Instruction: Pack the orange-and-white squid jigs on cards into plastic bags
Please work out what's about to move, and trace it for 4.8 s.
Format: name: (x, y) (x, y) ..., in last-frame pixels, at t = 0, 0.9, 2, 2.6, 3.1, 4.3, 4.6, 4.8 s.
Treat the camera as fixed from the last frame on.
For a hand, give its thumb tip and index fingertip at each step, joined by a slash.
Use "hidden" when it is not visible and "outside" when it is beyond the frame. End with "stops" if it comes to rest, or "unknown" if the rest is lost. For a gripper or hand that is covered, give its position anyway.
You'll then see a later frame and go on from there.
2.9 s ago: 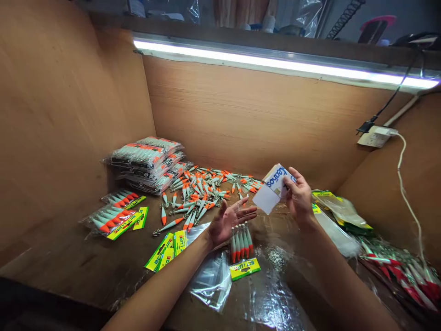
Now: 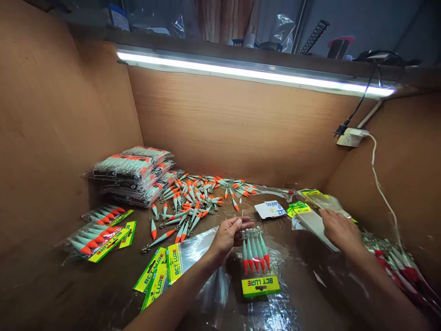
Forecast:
yellow-header plastic bag of five squid jigs: (257, 260) (252, 270) (246, 286) (245, 277) (243, 260) (256, 264) (258, 270) (243, 260)
left hand: (244, 219)/(249, 220) (251, 238)/(250, 240) (245, 281)/(256, 257) (251, 261)/(247, 247) (213, 221)/(210, 214) (265, 256)/(257, 254) (262, 253)/(256, 250) (240, 245)/(237, 241)
right hand: (312, 212)/(311, 212) (263, 239)/(259, 239) (275, 272)/(263, 264) (262, 254)/(256, 251) (264, 254)/(256, 244) (272, 250)/(266, 254) (277, 248)/(270, 241) (277, 245)/(274, 227)

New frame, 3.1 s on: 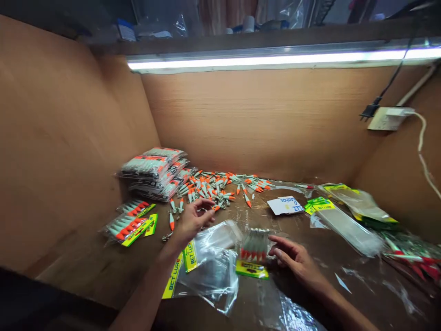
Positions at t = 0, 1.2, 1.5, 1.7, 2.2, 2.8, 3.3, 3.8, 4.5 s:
folded white card with blue lettering: (285, 205) (285, 205) (285, 205) (285, 205) (285, 205) (247, 223) (242, 222) (233, 216) (243, 225)
yellow-header plastic bag of five squid jigs: (254, 253) (267, 258) (269, 264) (253, 253) (123, 209) stops
orange-and-white squid jig: hidden hidden hidden hidden hidden hidden (253, 192) (238, 208) (240, 232)
left hand: (220, 215)/(219, 208) (274, 251)/(266, 248) (270, 248)/(265, 244) (247, 239)/(245, 235) (169, 208)/(172, 201) (241, 244)/(232, 207) (230, 239)/(228, 211) (227, 229)/(223, 205) (226, 240)/(229, 210)
right hand: (274, 249)/(267, 238) (281, 245)/(276, 249) (287, 243)/(280, 236) (287, 241)/(286, 222) (277, 229)/(277, 211) (252, 205)/(253, 201) (247, 190)/(249, 198) (244, 207)/(244, 206) (251, 179)/(246, 178)

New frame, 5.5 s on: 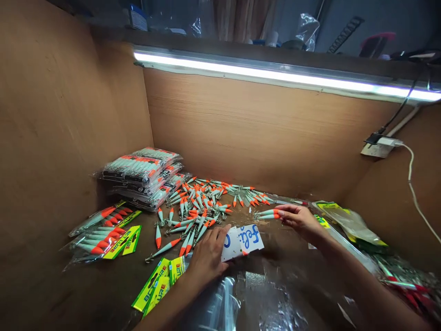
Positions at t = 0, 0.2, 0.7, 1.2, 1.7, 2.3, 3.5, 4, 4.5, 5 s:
folded white card with blue lettering: (242, 242) (242, 243) (237, 244) (241, 244) (238, 247) (238, 254) (245, 255) (249, 251) (241, 249) (246, 255)
orange-and-white squid jig: (243, 254) (243, 255) (244, 254) (247, 254) (249, 257) (249, 265) (250, 265) (252, 263) (250, 260) (251, 266)
pair of orange-and-white squid jigs: (268, 214) (254, 232) (245, 234) (247, 245) (248, 247) (248, 257) (249, 255) (252, 254) (250, 253) (251, 259)
orange-and-white squid jig: hidden hidden hidden hidden hidden hidden (266, 221) (261, 238) (249, 244) (251, 250)
orange-and-white squid jig: hidden hidden hidden hidden hidden hidden (269, 218) (262, 230) (261, 233) (260, 236)
left hand: (225, 263)/(230, 228) (224, 260)/(233, 228) (229, 259)/(233, 228) (232, 264)/(235, 230) (235, 271)/(236, 231) (239, 282)/(238, 237) (240, 272)/(239, 240) (239, 269)/(242, 238) (236, 268)/(240, 236) (239, 274)/(241, 239)
right hand: (280, 213)/(275, 209) (266, 230)/(262, 228) (250, 231)/(246, 231) (256, 235)/(250, 231) (251, 242)/(247, 242) (249, 248)/(245, 248) (274, 221)/(273, 218) (272, 242)/(268, 239) (247, 244)/(245, 242) (266, 231)/(254, 233)

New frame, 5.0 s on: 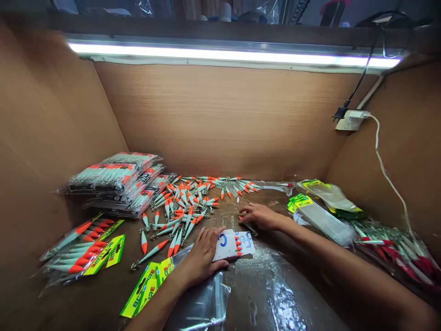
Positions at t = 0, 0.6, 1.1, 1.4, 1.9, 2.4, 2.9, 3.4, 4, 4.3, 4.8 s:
folded white card with blue lettering: (234, 245) (235, 244) (233, 244) (231, 243) (232, 245) (228, 246) (244, 232) (262, 240) (266, 254) (275, 240) (273, 264)
clear plastic bag with yellow header: hidden hidden hidden hidden hidden hidden hidden (198, 258) (210, 244) (212, 242) (212, 254)
orange-and-white squid jig: (238, 255) (240, 254) (239, 253) (239, 251) (240, 251) (239, 251) (256, 242) (271, 233) (272, 243) (281, 228) (272, 246)
pair of orange-and-white squid jigs: (238, 247) (239, 247) (238, 245) (238, 245) (238, 244) (238, 243) (251, 227) (264, 231) (265, 245) (273, 232) (266, 253)
orange-and-white squid jig: (237, 239) (238, 238) (237, 238) (236, 238) (237, 239) (236, 237) (246, 233) (256, 230) (257, 247) (266, 235) (262, 261)
orange-and-white squid jig: (247, 224) (247, 227) (240, 230) (236, 233) (235, 233) (234, 233) (243, 232) (252, 231) (254, 249) (262, 237) (260, 269)
left hand: (227, 263)/(227, 231) (228, 263)/(226, 230) (227, 262)/(225, 229) (227, 262)/(225, 228) (229, 264)/(230, 235) (227, 260)/(231, 235) (247, 252)/(241, 225) (194, 266)/(188, 259) (211, 226)/(212, 227) (222, 224)/(224, 223) (226, 239)/(227, 240)
right hand: (253, 218)/(241, 222) (256, 228)/(255, 226) (247, 229)/(246, 229) (238, 234)/(238, 233) (238, 232)/(237, 232) (244, 251)/(237, 227) (258, 244)/(253, 229) (270, 247)/(260, 232) (277, 261)/(259, 246) (282, 246)/(269, 230) (284, 265)/(262, 246)

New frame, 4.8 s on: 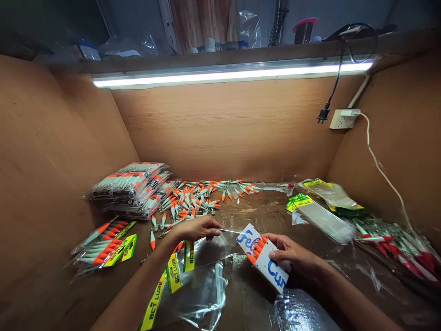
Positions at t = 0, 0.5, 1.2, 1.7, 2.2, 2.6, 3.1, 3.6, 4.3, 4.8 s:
folded white card with blue lettering: (264, 257) (265, 264) (270, 272) (272, 273) (277, 268) (275, 271) (274, 271) (275, 275) (265, 273) (265, 267)
clear plastic bag with yellow header: (209, 248) (214, 257) (218, 260) (218, 261) (218, 262) (219, 261) (220, 268) (219, 269) (224, 260) (225, 257)
orange-and-white squid jig: (263, 241) (263, 247) (265, 253) (266, 255) (271, 248) (270, 251) (268, 252) (269, 257) hidden hidden
pair of orange-and-white squid jigs: (258, 247) (259, 255) (262, 262) (265, 264) (270, 258) (269, 262) (267, 262) (268, 268) (257, 265) (257, 261)
orange-and-white squid jig: (254, 255) (255, 264) (260, 273) (264, 276) (269, 270) (267, 273) (266, 273) (268, 280) (256, 277) (256, 270)
orange-and-white squid jig: (251, 260) (253, 270) (258, 280) (262, 285) (267, 278) (266, 281) (265, 282) (267, 289) (255, 283) (256, 277)
left hand: (221, 235)/(223, 237) (230, 241)/(223, 244) (234, 248)/(226, 252) (234, 250)/(227, 252) (234, 251)/(227, 252) (234, 249)/(226, 251) (235, 253)/(227, 255) (236, 255)/(228, 256) (241, 257)/(243, 242) (253, 252)/(259, 245)
right hand: (273, 257)/(256, 242) (273, 264)/(257, 250) (278, 268)/(260, 252) (280, 271)/(260, 256) (283, 265)/(263, 251) (282, 268)/(262, 252) (281, 269)/(262, 253) (283, 276)/(262, 259) (268, 269)/(258, 248) (284, 295)/(262, 243)

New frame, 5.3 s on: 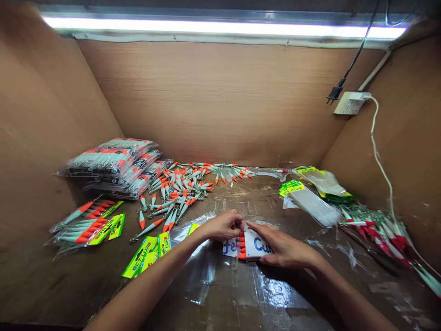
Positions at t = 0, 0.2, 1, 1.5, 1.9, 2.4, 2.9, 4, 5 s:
folded white card with blue lettering: (249, 245) (247, 244) (249, 242) (246, 239) (238, 233) (237, 231) (218, 203) (252, 186) (248, 188)
clear plastic bag with yellow header: (214, 242) (214, 239) (217, 231) (219, 231) (225, 229) (213, 231) (212, 232) (225, 236) (234, 230)
pair of orange-and-white squid jigs: (243, 243) (239, 242) hidden hidden (232, 228) hidden hidden hidden hidden
orange-and-white squid jig: (242, 251) (239, 249) hidden hidden (231, 236) hidden hidden hidden hidden
orange-and-white squid jig: (242, 257) (239, 255) hidden hidden (229, 241) hidden hidden hidden hidden
left hand: (240, 233)/(242, 232) (244, 233)/(243, 232) (242, 245)/(240, 241) (239, 248)/(242, 231) (222, 247)/(225, 220) (237, 254)/(244, 214) (225, 224)/(224, 194) (223, 232)/(232, 203) (231, 221)/(229, 219)
right hand: (266, 262)/(250, 224) (263, 260)/(250, 223) (257, 256)/(245, 229) (252, 252)/(245, 231) (250, 249)/(246, 231) (236, 243)/(228, 223) (231, 202)/(237, 167) (256, 173)/(269, 160) (239, 192)/(242, 196)

